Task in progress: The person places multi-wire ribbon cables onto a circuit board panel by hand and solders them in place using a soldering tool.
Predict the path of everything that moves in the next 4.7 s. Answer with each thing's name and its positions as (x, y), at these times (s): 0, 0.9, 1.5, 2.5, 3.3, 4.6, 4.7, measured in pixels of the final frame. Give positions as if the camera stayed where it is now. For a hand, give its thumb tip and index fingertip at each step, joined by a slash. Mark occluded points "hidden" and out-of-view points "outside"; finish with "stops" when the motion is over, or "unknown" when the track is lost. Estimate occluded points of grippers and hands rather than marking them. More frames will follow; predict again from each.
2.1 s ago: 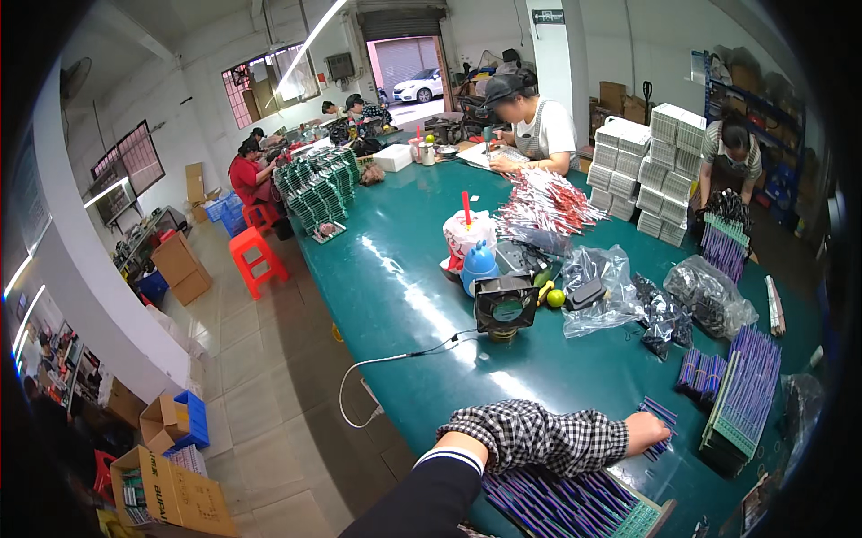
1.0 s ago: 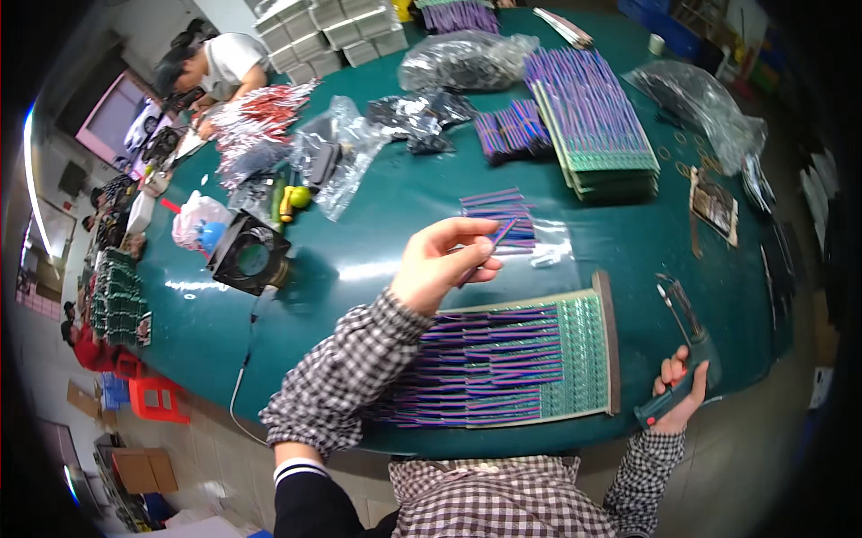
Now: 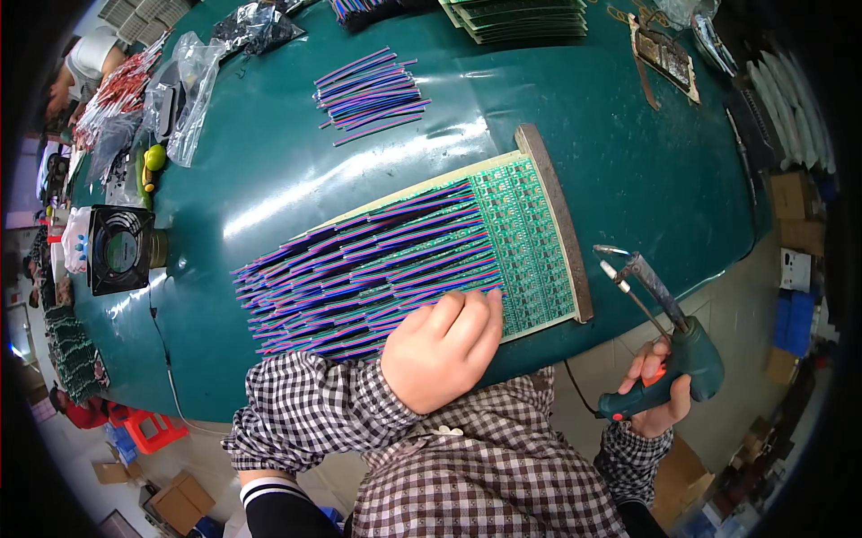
green soldering gun: (688, 347) (641, 391) (627, 391) stops
right hand: (688, 381)/(654, 339) (610, 430)/(613, 389) (588, 427)/(595, 403) (592, 430)/(593, 404) (582, 432)/(593, 404) (585, 432)/(588, 409) (583, 433)/(586, 409)

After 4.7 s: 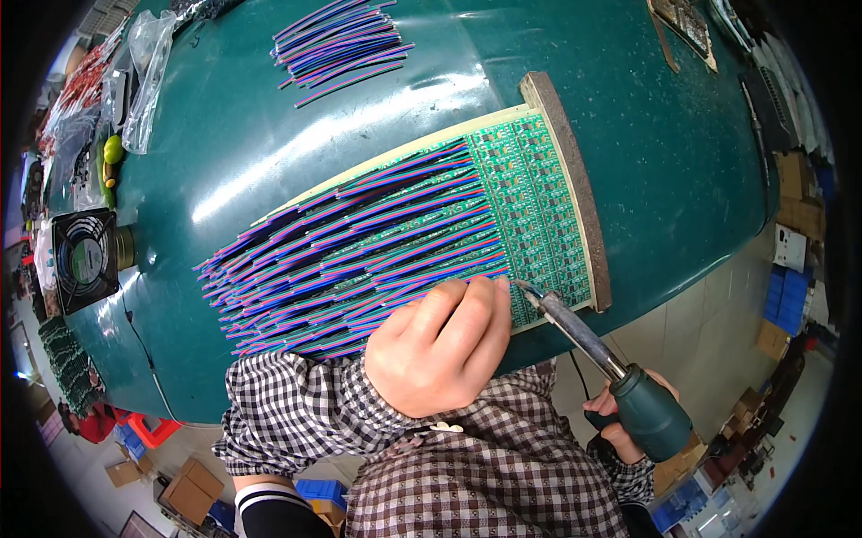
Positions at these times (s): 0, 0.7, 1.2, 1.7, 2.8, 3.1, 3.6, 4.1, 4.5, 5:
green soldering gun: (636, 391) (641, 392) (636, 392) (637, 393) (712, 306) (721, 281) (716, 309) (702, 325) (667, 375) (638, 385)
multicolored ribbon cable: (483, 277) (484, 277) (479, 280) (476, 281) (442, 311) (442, 311) (442, 311) (442, 311) (476, 282) (482, 276)
left hand: (476, 321)/(494, 286) (476, 318)/(493, 288) (468, 318)/(497, 283) (483, 305)/(492, 287) (457, 337)/(485, 297) outside unknown
right hand: (591, 432)/(594, 400) (585, 437)/(614, 385) (596, 435)/(592, 405) (595, 436)/(591, 405) (714, 339)/(676, 293) (731, 301)/(693, 269) (725, 340)/(686, 302) (710, 365)/(665, 319) (650, 426)/(622, 366) (604, 431)/(603, 368)

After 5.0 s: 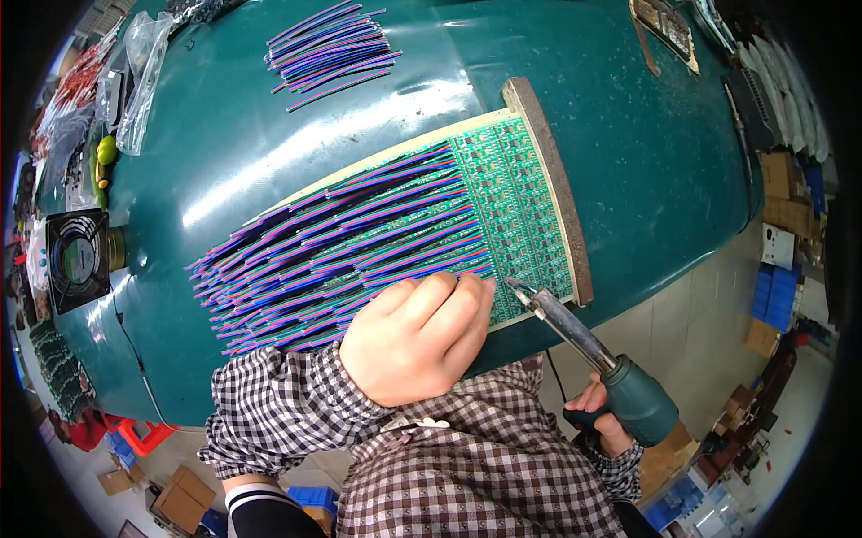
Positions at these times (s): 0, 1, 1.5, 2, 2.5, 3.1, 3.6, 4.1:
green soldering gun: (624, 379) (617, 382) (630, 379) (661, 341) (676, 240) (669, 232) stops
multicolored ribbon cable: (467, 273) (465, 275) (465, 274) (462, 276) (417, 314) stops
left hand: (452, 328)/(487, 284) (451, 329)/(484, 286) (449, 328)/(485, 284) (451, 328)/(484, 286) (335, 145)/(348, 105) (348, 108)/(344, 94) (343, 104)/(340, 97) (337, 91)/(344, 69)
right hand: (592, 424)/(589, 364) (572, 429)/(582, 368) (597, 423)/(588, 363) (658, 385)/(622, 333) (696, 252)/(654, 231) (684, 245)/(641, 223) stops

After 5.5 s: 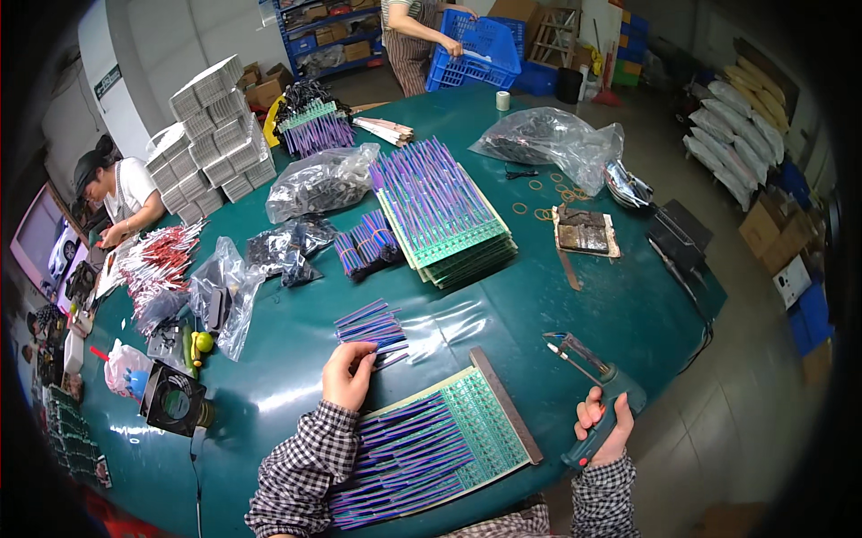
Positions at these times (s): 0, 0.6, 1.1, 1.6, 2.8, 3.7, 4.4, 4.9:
green soldering gun: (616, 390) (622, 378) (635, 396) (640, 447) (595, 505) stops
multicolored ribbon cable: (377, 350) (379, 398) (412, 439) (468, 462) stops
left hand: (370, 356)/(371, 348) (379, 395)/(386, 384) (414, 444)/(413, 433) (465, 491)/(477, 463) (463, 489)/(475, 461) (464, 487)/(471, 466) stops
right hand: (628, 391)/(592, 393) (637, 382)/(602, 384) (649, 403)/(611, 405) (646, 475)/(612, 453) outside/(572, 518) outside/(577, 510) (559, 537)/(571, 520) outside/(580, 512)

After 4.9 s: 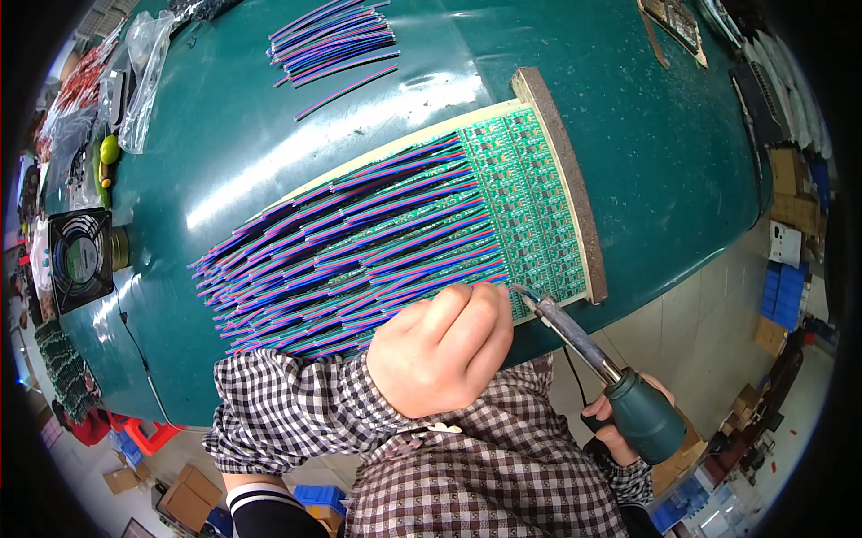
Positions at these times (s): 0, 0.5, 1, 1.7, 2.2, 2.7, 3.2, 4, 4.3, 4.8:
green soldering gun: (629, 393) (633, 395) (635, 395) (632, 394) (631, 395) (633, 394) (630, 394) (641, 386) (704, 268) (705, 211)
multicolored ribbon cable: (486, 282) (491, 282) (487, 282) (486, 284) (484, 284) (484, 284) (485, 284) (483, 281) (433, 316) (433, 316)
multicolored ribbon cable: (345, 93) (345, 93) (345, 93) (345, 93) (345, 93) (345, 93) (345, 93) (345, 93) (345, 93) (377, 90)
right hand: (574, 437)/(605, 386) (593, 435)/(596, 401) (591, 435)/(591, 406) (588, 434)/(592, 403) (587, 434)/(590, 403) (592, 435)/(590, 406) (590, 432)/(590, 406) (593, 435)/(599, 391) (717, 294)/(671, 266) (716, 225)/(676, 201)

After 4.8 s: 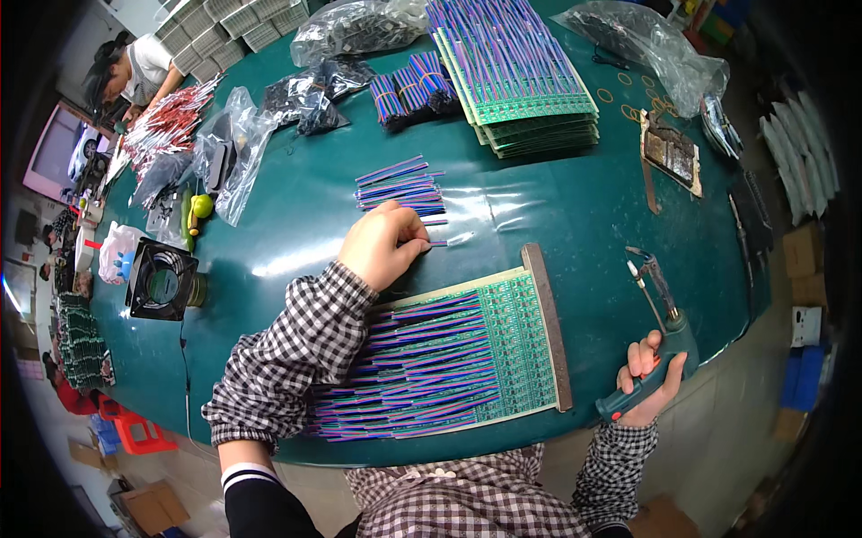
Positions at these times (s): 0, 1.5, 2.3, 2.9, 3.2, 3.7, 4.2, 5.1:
green soldering gun: (675, 339) (669, 398) (665, 450) (613, 482) (597, 485) stops
multicolored ribbon cable: (431, 245) (435, 358) (494, 418) (489, 403) stops
left hand: (420, 246)/(416, 238) (457, 359)/(458, 345) (466, 437)/(490, 416) (474, 432)/(492, 408) stops
right hand: (684, 349)/(650, 334) (679, 410)/(647, 394) (654, 483)/(636, 442) (582, 513)/(584, 481) (559, 513)/(565, 494) (550, 516)/(563, 491) (553, 515)/(565, 492) (556, 513)/(560, 497)

